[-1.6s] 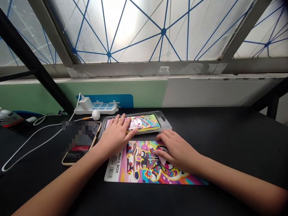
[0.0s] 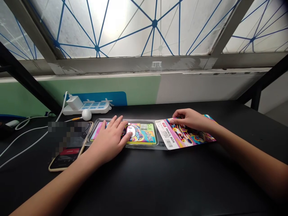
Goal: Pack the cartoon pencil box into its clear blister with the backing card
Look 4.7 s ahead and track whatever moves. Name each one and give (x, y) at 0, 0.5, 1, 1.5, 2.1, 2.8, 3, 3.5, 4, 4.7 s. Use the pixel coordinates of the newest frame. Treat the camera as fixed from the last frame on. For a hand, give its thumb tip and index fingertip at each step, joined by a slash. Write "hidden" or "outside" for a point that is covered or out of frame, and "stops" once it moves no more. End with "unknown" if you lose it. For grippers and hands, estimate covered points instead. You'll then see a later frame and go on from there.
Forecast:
green cartoon pencil box: (127, 133) (131, 136) (139, 136) (138, 137) hidden hidden hidden hidden hidden (142, 127)
clear plastic blister: (129, 134) (131, 137) (141, 138) (142, 138) hidden hidden hidden hidden hidden (144, 126)
cartoon printed backing card: (189, 131) (184, 137) (187, 135) (186, 134) (150, 137) (152, 138) (152, 138) (152, 138) (152, 135) (144, 134)
left hand: (130, 132)/(127, 124) (134, 136)/(130, 126) (120, 119)/(126, 115) (93, 115)/(108, 107) (106, 115)/(109, 110) (118, 124)/(113, 115) (117, 123)/(113, 117) (117, 125)/(114, 118) (115, 117)/(119, 118) (116, 119)/(120, 129)
right hand: (169, 122)/(174, 122) (161, 123)/(166, 125) (167, 124)/(170, 125) (169, 129)/(165, 118) (126, 135)/(126, 119) (165, 126)/(164, 124) (166, 125)/(164, 124) (165, 125)/(165, 125) (165, 125)/(172, 121) (167, 128)/(174, 131)

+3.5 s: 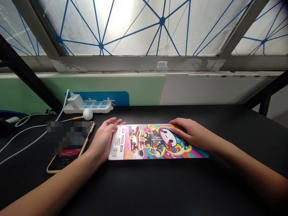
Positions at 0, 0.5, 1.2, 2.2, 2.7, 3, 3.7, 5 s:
green cartoon pencil box: hidden hidden (147, 131) (149, 136) (149, 135) (149, 135) (154, 131) hidden
clear plastic blister: hidden hidden (148, 129) (150, 138) (149, 136) (150, 136) (154, 132) hidden
cartoon printed backing card: (156, 142) (156, 139) (148, 138) (150, 147) (149, 144) (150, 145) (153, 120) (145, 130)
left hand: (119, 127)/(116, 119) (118, 118)/(121, 119) (120, 121)/(123, 131) (135, 149)/(136, 128) (135, 146)/(140, 126) (135, 146)/(140, 126) (130, 137)/(140, 121) (135, 142)/(136, 141)
right hand: (170, 129)/(169, 128) (171, 129)/(177, 124) (173, 132)/(181, 135) (167, 147)/(160, 128) (167, 145)/(161, 122) (163, 147)/(159, 121) (172, 128)/(173, 109) (167, 138)/(163, 133)

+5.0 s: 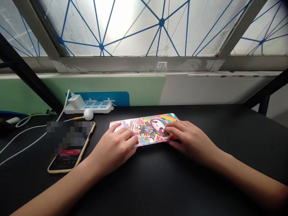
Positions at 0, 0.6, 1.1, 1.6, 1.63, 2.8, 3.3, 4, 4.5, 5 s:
green cartoon pencil box: hidden hidden hidden hidden hidden (122, 131) (135, 129) (133, 128) (133, 126) (134, 126)
clear plastic blister: hidden hidden hidden hidden hidden (114, 134) (136, 130) (134, 130) (135, 128) (136, 128)
cartoon printed backing card: (146, 130) (148, 130) (148, 131) (151, 138) (153, 138) (157, 136) (215, 139) (215, 132) (138, 185) (133, 167)
left hand: (135, 142)/(137, 141) (138, 145)/(133, 122) (123, 125)/(120, 113) (117, 124)/(118, 114) (118, 124)/(120, 114) (116, 120)/(118, 114) (108, 119)/(111, 117) (132, 133)/(133, 122) (129, 129)/(130, 122) (131, 139)/(130, 121)
right hand: (167, 138)/(164, 132) (164, 149)/(153, 132) (165, 152)/(155, 134) (164, 155)/(161, 143) (163, 155)/(159, 142) (135, 149)/(128, 129) (186, 138)/(172, 128) (198, 131)/(180, 120) (111, 203)/(109, 173) (106, 186)/(105, 160)

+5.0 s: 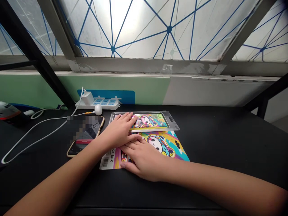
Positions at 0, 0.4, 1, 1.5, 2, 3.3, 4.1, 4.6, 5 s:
green cartoon pencil box: (141, 122) (142, 121) (142, 121) (143, 121) (143, 122) (142, 149) (151, 157) (144, 152) (152, 151)
cartoon printed backing card: (145, 150) (146, 147) (146, 145) (144, 138) stops
left hand: (138, 133)/(137, 117) (136, 128)/(137, 117) (137, 125)/(138, 118) (138, 124)/(136, 114) (137, 123)/(135, 113) (123, 161)/(115, 137) (124, 166)/(108, 133) unknown
right hand: (120, 168)/(116, 149) (122, 166)/(119, 147) (125, 155)/(132, 153) (155, 122)/(157, 116) (153, 123)/(155, 115) (167, 166)/(163, 149) (180, 134)/(175, 138) (178, 164)/(175, 144) (183, 156)/(180, 147)

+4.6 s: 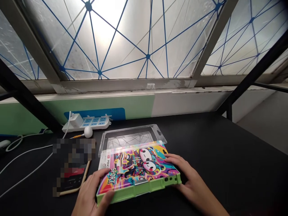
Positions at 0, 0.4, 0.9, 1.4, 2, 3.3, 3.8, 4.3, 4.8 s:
green cartoon pencil box: (137, 173) (144, 172) (142, 172) (139, 170) (136, 170) (139, 171) (137, 167) (130, 131) (130, 136)
right hand: (168, 181)/(164, 160) (171, 172)/(168, 163) (164, 161)/(168, 164) (136, 168)/(135, 157) (132, 161)/(133, 157) (172, 176)/(168, 155) (170, 173)/(168, 154) (150, 137)/(149, 127) (151, 140)/(148, 135)

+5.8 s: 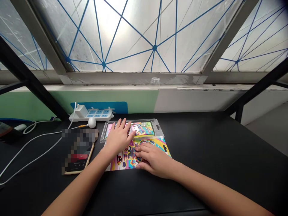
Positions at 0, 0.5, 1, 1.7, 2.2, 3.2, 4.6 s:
green cartoon pencil box: (130, 130) (128, 128) (128, 129) (129, 136) (128, 137) (138, 142) hidden
clear plastic blister: (133, 130) (130, 129) (130, 130) (131, 137) (130, 138) (139, 143) hidden
cartoon printed backing card: (138, 153) (151, 160) (154, 169) (175, 140) (182, 140) (177, 144) (146, 141)
left hand: (135, 131)/(131, 122) (132, 130)/(128, 121) (132, 130)/(129, 121) (132, 134)/(130, 128) (132, 136)/(130, 130) (143, 140)/(143, 136) (112, 119)/(119, 122)
right hand: (135, 168)/(134, 158) (154, 157)/(153, 157) (152, 149)/(157, 149) (164, 126)/(165, 128) (165, 128)/(167, 131) (161, 129)/(163, 132) (137, 131)/(138, 124)

